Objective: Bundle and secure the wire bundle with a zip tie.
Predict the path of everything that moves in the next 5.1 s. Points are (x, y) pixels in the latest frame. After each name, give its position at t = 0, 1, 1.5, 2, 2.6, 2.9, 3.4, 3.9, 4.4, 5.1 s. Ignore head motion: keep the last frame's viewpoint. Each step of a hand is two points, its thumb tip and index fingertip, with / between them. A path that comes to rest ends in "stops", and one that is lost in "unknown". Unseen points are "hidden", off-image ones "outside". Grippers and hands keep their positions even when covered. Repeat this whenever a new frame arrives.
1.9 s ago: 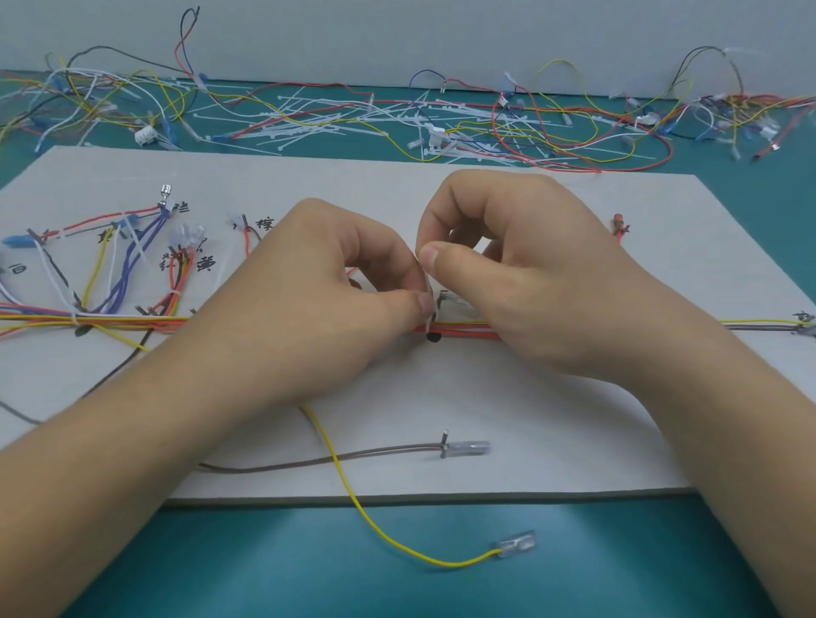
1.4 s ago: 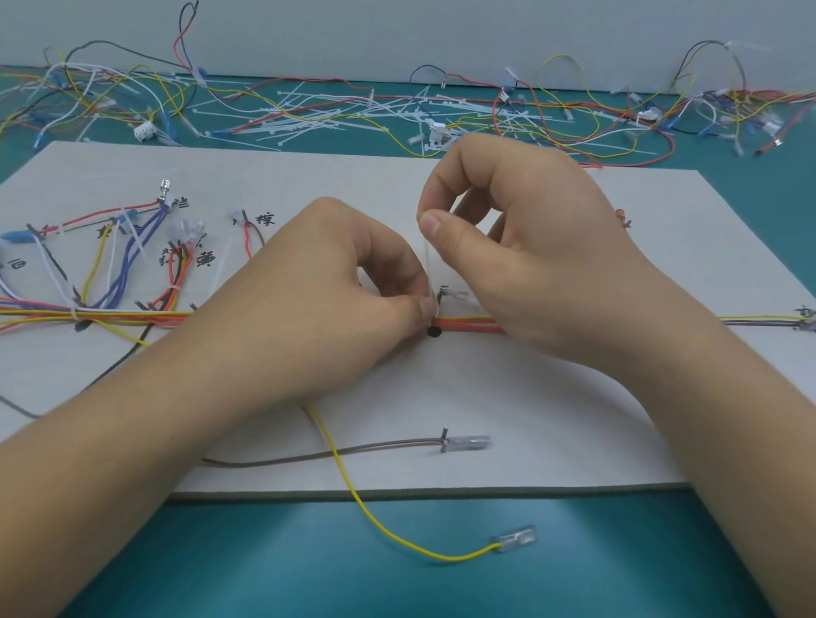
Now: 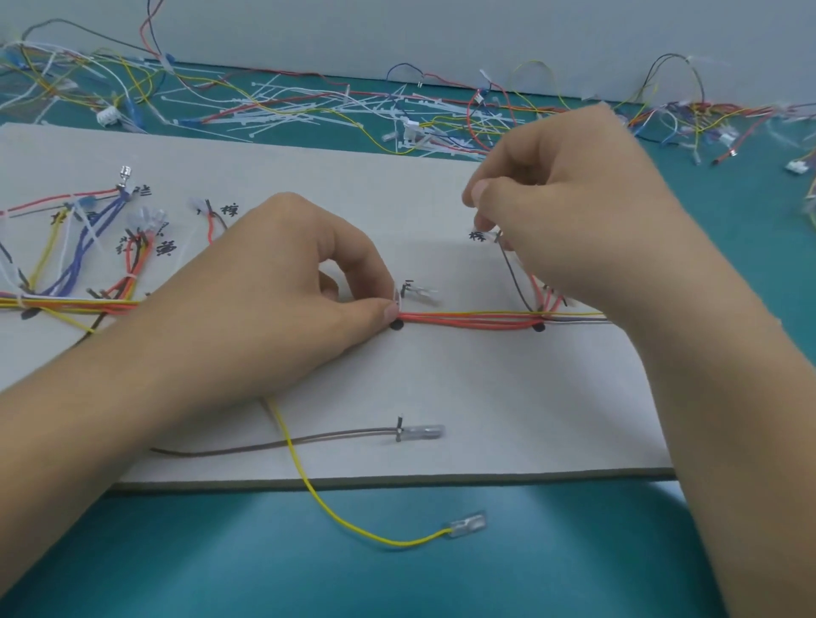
white harness layout board: (344, 312) (344, 312) (344, 312) (346, 315) (317, 312) (272, 307) (260, 312) stops
multicolored wire bundle: (331, 313) (331, 313) (331, 313) (342, 312) (310, 309) (259, 303) (242, 310) (232, 312) stops
white zip tie: (400, 288) (395, 253) (303, 242) stops
left hand: (407, 304)/(405, 300) (400, 303)/(380, 322) (404, 310)/(393, 317) (400, 306)/(383, 318) (359, 307)/(346, 320) (309, 299)/(302, 302) (295, 296)/(295, 309) (348, 270)/(326, 266) (389, 322)/(385, 323) (392, 276)/(389, 278)
right hand: (496, 186)/(475, 211) (380, 247)/(414, 272) (507, 304)/(513, 278) (535, 306)/(521, 299) (506, 307)/(502, 305) (458, 304)/(472, 311) (451, 312)/(461, 319) (468, 139)/(451, 136) (424, 157)/(411, 158) (432, 121)/(424, 129)

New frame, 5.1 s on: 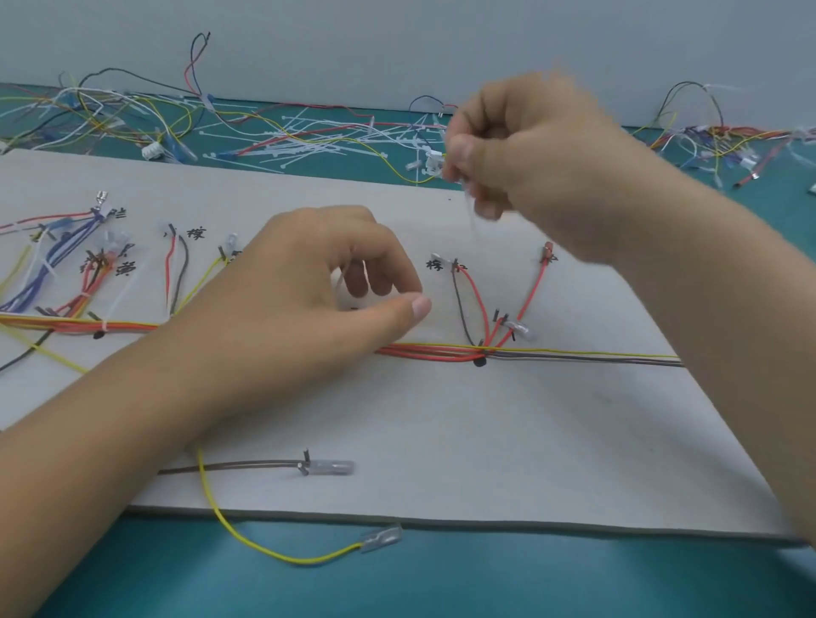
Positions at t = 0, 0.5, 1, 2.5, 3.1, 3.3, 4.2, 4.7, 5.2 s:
white zip tie: (469, 204) (503, 343) (465, 277) (476, 224) (465, 242) (466, 243) (513, 236) (469, 284) (476, 317)
left hand: (426, 308)/(422, 309) (431, 263)/(436, 273) (359, 249)/(368, 253) (405, 259)/(415, 295) (418, 280)/(423, 305) (427, 292)/(427, 311) (453, 339)/(449, 349) (465, 357)/(458, 350) (531, 419)/(470, 390)
right hand: (461, 158)/(454, 166) (449, 304)/(456, 288) (482, 313)/(460, 282) (485, 254)/(475, 243) (487, 242)/(479, 241) (482, 236)/(480, 239) (534, 213)/(522, 213) (469, 267)/(465, 269) (489, 295)/(468, 296)

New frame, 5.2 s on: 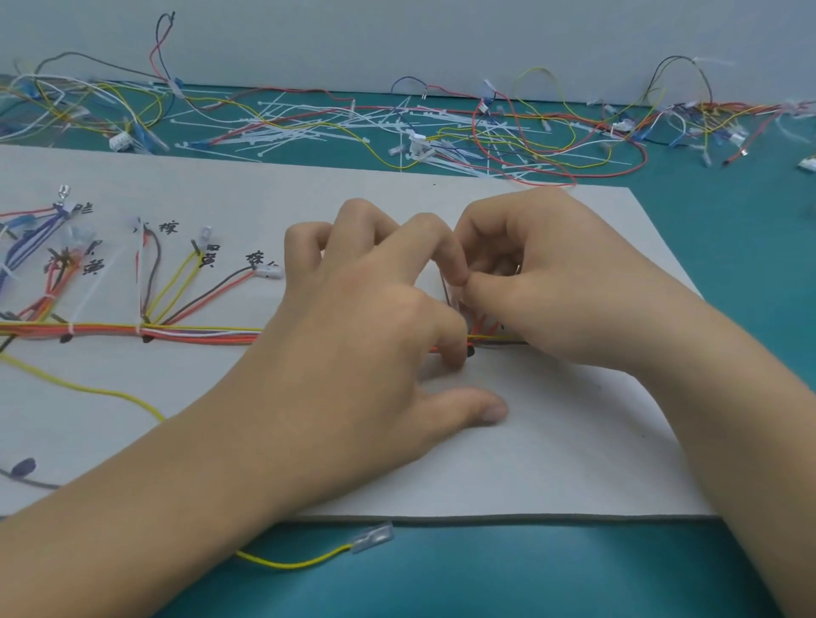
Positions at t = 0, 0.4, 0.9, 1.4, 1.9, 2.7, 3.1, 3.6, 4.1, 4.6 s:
left hand: (520, 410)/(458, 381) (509, 411)/(469, 377) (503, 419)/(482, 389) (496, 397)/(483, 385) (465, 327)/(440, 337) (469, 329)/(457, 332) (456, 321)/(456, 327) (448, 324)/(448, 328) (447, 322)/(449, 329) (457, 328)/(448, 331)
right hand: (476, 282)/(454, 284) (472, 283)/(450, 285) (470, 282)/(450, 285) (461, 279)/(451, 283) (465, 286)/(460, 291) (466, 312)/(477, 317) (471, 313)/(478, 313) stops

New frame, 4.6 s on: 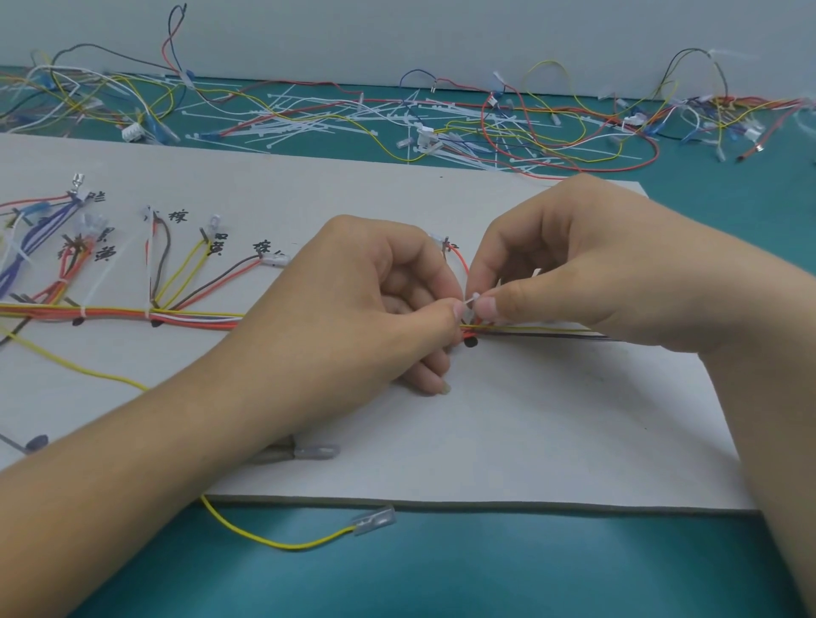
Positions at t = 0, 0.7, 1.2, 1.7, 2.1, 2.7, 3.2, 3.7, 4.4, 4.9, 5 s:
white harness layout board: (286, 327) (286, 327) (286, 327) (286, 327) (286, 327) (286, 327) (286, 327) (275, 325) (384, 348) (394, 347) (395, 348)
multicolored wire bundle: (247, 322) (247, 322) (247, 322) (247, 322) (247, 322) (247, 322) (247, 322) (242, 321) (363, 353) (370, 351) (372, 352)
white zip tie: (472, 299) (471, 302) (459, 315) (468, 288) (479, 277) (472, 286) hidden hidden (643, 300) stops
left hand: (460, 318)/(451, 321) (451, 311)/(452, 313) (457, 291)/(457, 301) (464, 305)/(459, 318) (468, 320)/(457, 336) (467, 327)/(461, 328) (280, 332)/(287, 294) (291, 321)/(306, 308) (446, 338)/(462, 339) (453, 336)/(470, 337) (452, 332)/(470, 336)
right hand: (477, 308)/(481, 309) (467, 294)/(475, 298) (468, 284)/(467, 299) (483, 249)/(485, 263) (488, 214)/(491, 226) (499, 194)/(491, 185) (460, 324)/(459, 326) (452, 328)/(462, 326) (639, 358)/(598, 334) (550, 138)/(538, 141) (545, 155)/(549, 150)

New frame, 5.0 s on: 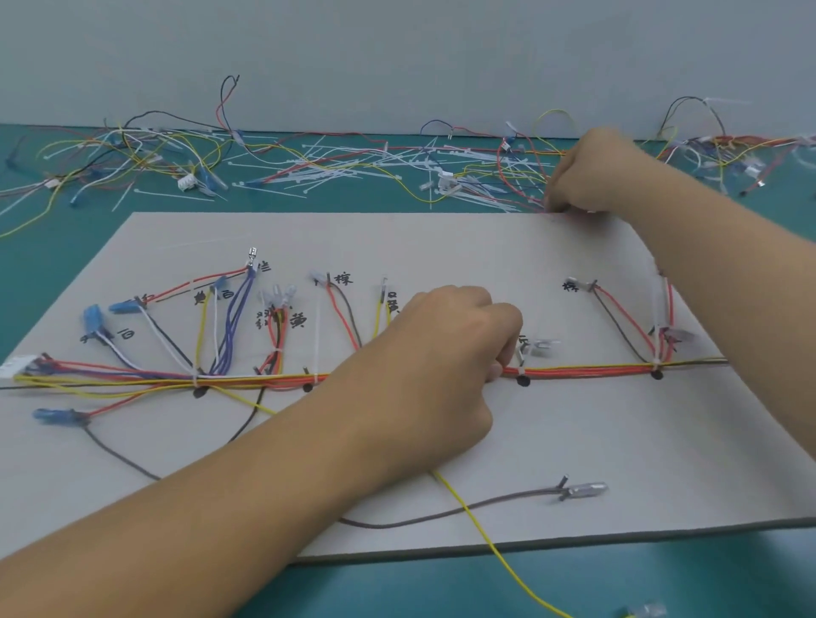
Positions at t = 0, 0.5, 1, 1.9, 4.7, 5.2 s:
white zip tie: hidden (546, 207) (597, 182) (546, 302) (475, 452) (403, 411)
yellow wire with clear terminal: (471, 515) (471, 515) (471, 515) (433, 451) hidden hidden
left hand: (481, 359)/(500, 362) (491, 360)/(509, 369) (410, 417)/(446, 409) (409, 466)/(392, 475) unknown
right hand: (557, 196)/(560, 191) (557, 195)/(558, 195) (624, 174)/(627, 187) (570, 254)/(549, 262) (509, 442)/(507, 442) (443, 345)/(438, 359)

